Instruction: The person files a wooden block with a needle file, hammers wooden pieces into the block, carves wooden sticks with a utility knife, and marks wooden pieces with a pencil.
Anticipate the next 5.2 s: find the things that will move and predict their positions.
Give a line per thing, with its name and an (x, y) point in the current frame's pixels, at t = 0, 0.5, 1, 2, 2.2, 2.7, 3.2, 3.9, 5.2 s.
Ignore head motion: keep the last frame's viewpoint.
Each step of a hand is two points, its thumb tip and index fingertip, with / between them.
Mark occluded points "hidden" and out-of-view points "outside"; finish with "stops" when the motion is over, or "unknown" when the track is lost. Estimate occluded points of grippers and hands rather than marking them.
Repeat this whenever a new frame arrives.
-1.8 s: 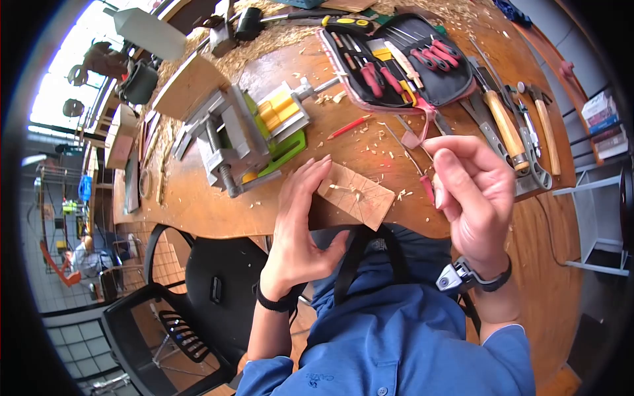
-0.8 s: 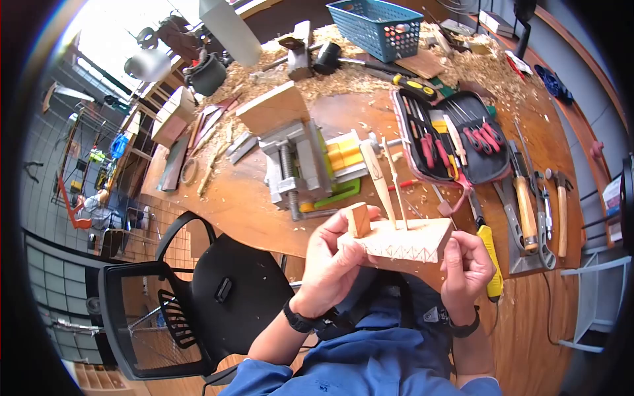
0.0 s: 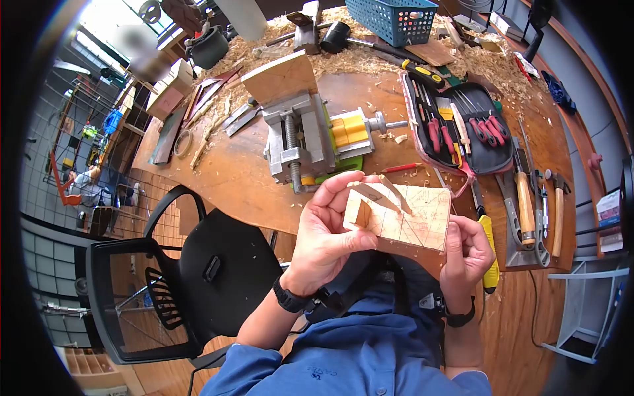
wooden block with pencil lines: (398, 215) (390, 199) (339, 178) (382, 210) (383, 212) (384, 212) (386, 216) (384, 218) (381, 219)
thin carved wooden stick: (395, 193) (413, 190) (349, 166) (404, 206) (392, 204) (395, 203) (402, 206) stops
tapered paddle-shaped wooden stick: (374, 196) (395, 191) (332, 168) (394, 207) (378, 206) (380, 205) (388, 209) stops
left hand: (372, 244)/(356, 169) (377, 229)/(352, 156) (328, 204)/(299, 143) (367, 234)/(361, 193) (367, 237)/(356, 192) (358, 234)/(359, 198) (359, 237)/(362, 202) (359, 235)/(360, 202) (365, 237)/(365, 202)
right hand: (448, 224)/(447, 218) (448, 224)/(448, 218) (448, 225)/(446, 219) (447, 223)/(446, 217) (447, 224)/(446, 217) (447, 223)/(446, 217) (438, 223)/(439, 210) (409, 199)/(406, 195) (409, 206)/(404, 196)

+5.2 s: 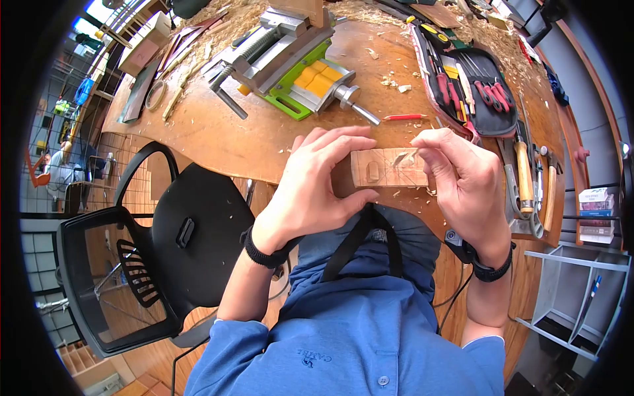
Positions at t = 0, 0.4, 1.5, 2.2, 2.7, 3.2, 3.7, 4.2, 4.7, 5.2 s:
wooden block with pencil lines: (389, 167) (404, 168) (404, 168) (404, 168) (400, 160) (398, 161) (397, 162) (395, 164) (394, 165) (382, 138)
thin carved wooden stick: (412, 155) (422, 148) (411, 157) (410, 158) (408, 162) (408, 163) (408, 164) (409, 165) (406, 165) (401, 172)
tapered paddle-shaped wooden stick: (399, 158) (413, 154) (413, 154) (413, 154) (398, 159) (396, 162) (395, 164) (395, 166) (390, 167) (387, 178)
left hand: (369, 188)/(373, 147) (400, 162)/(402, 147) (399, 162)/(404, 151) (359, 192)/(365, 151) (361, 191)/(366, 152) (360, 192)/(361, 159) (364, 188)/(361, 163) (363, 189)/(359, 165) (360, 192)/(364, 150) (345, 171)/(363, 133)
right hand: (424, 154)/(421, 142) (435, 153)/(431, 134) (423, 152)/(426, 145) (493, 189)/(498, 196) (471, 200)/(474, 192) (455, 204)/(460, 198) stops

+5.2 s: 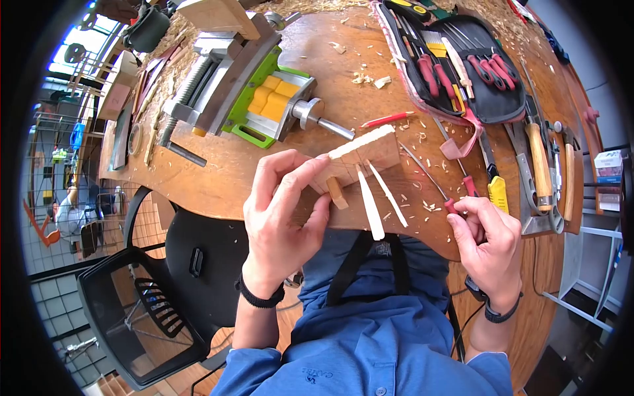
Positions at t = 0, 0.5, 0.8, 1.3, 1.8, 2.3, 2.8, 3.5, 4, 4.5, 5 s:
wooden block with pencil lines: (357, 158) (355, 167) (353, 167) (353, 167) (353, 167) (353, 167) (353, 167) (385, 199) (377, 198) (378, 196) (369, 180)
thin carved wooden stick: (387, 193) (390, 195) (390, 193) (390, 193) (390, 193) (390, 193) (390, 193) hidden hidden hidden (427, 193)
tapered paddle-shaped wooden stick: (371, 204) (375, 205) (375, 202) (375, 202) (375, 202) (375, 202) (375, 202) hidden hidden hidden (403, 223)
left hand: (322, 201)/(329, 161) (317, 198)/(326, 172) (192, 289)/(161, 174) (64, 296)/(50, 243) (55, 286)/(45, 225) unknown

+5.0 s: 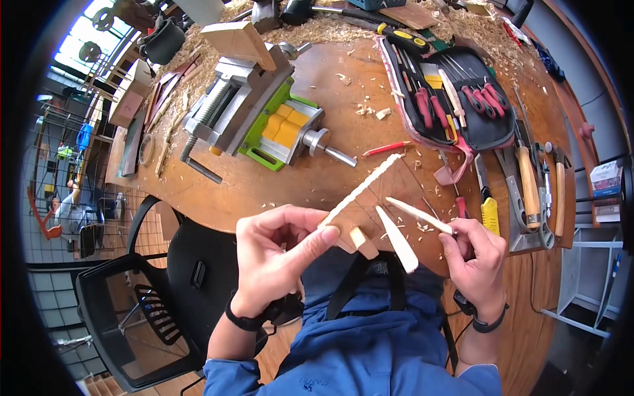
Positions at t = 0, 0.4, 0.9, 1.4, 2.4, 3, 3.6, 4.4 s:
thin carved wooden stick: (420, 215) (398, 216) (392, 192) stops
tapered paddle-shaped wooden stick: (397, 241) (368, 225) (378, 198) (371, 191) (360, 184) (348, 194) stops
left hand: (335, 231)/(328, 218) (327, 206)/(326, 201) (338, 230)/(332, 186) (346, 226)/(338, 190) (340, 225)/(339, 180) (341, 224)/(338, 181) (342, 226)/(331, 172) (332, 195)/(333, 191)
right hand: (445, 235)/(451, 228) (446, 236)/(451, 228) (442, 236)/(449, 227) (381, 188)/(380, 180) (370, 175)/(359, 174) (360, 179)/(344, 183) (396, 166)/(363, 155) (438, 237)/(446, 233)

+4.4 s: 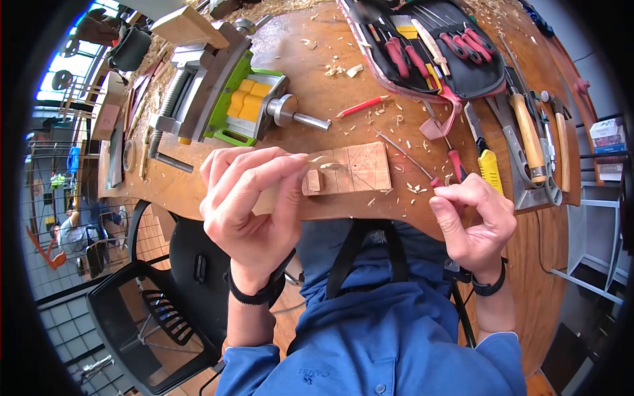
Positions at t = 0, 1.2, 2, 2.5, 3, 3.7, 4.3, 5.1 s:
pointed carved wooden stick: hidden hidden hidden hidden (143, 86) (360, 233) (399, 153) (368, 131)
left hand: (300, 164)/(297, 158) (316, 195)/(282, 127) (263, 252)/(244, 219) (153, 100)/(151, 100) (141, 101)/(141, 99) (307, 272)/(321, 254) (300, 210)/(279, 208) (316, 193)/(295, 153)
right hand: (431, 198)/(440, 193) (444, 192)/(446, 194) (442, 194)/(445, 197) (442, 193)/(445, 197) (442, 195)/(447, 198) (414, 247)/(415, 247) (399, 156)/(402, 151) (362, 136)/(362, 130)

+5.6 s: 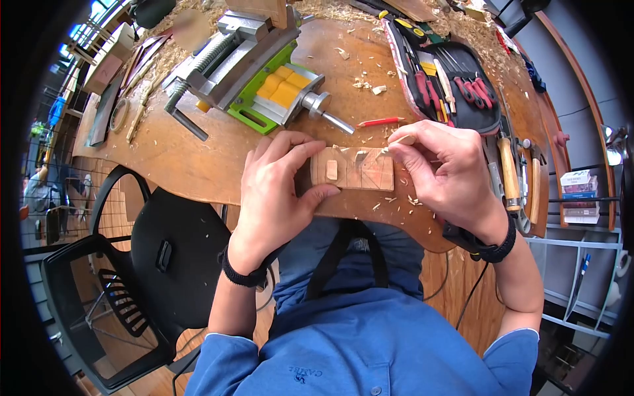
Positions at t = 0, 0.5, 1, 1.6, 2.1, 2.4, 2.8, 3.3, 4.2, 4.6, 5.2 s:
notched carved wooden stick: hidden hidden hidden hidden hidden (135, 72) (126, 90) (385, 271) (390, 160) (388, 167) (393, 167)
left hand: (328, 191)/(320, 147) (329, 190)/(316, 147) (318, 203)/(304, 142) (139, 115)/(133, 111) (149, 89)/(153, 72) (134, 69)/(131, 56) (115, 79)/(118, 41) (368, 253)/(372, 215) (328, 187)/(325, 126) (328, 186)/(326, 130) (328, 187)/(324, 133)
right hand: (396, 146)/(398, 144) (424, 184)/(429, 141) (422, 196)/(428, 192) (427, 196)/(433, 198) (424, 197)/(432, 199) (424, 198)/(431, 198) (426, 202)/(432, 201) (394, 278)/(392, 269) (394, 164)/(397, 155) (396, 170)/(399, 160) (407, 179)/(421, 158)

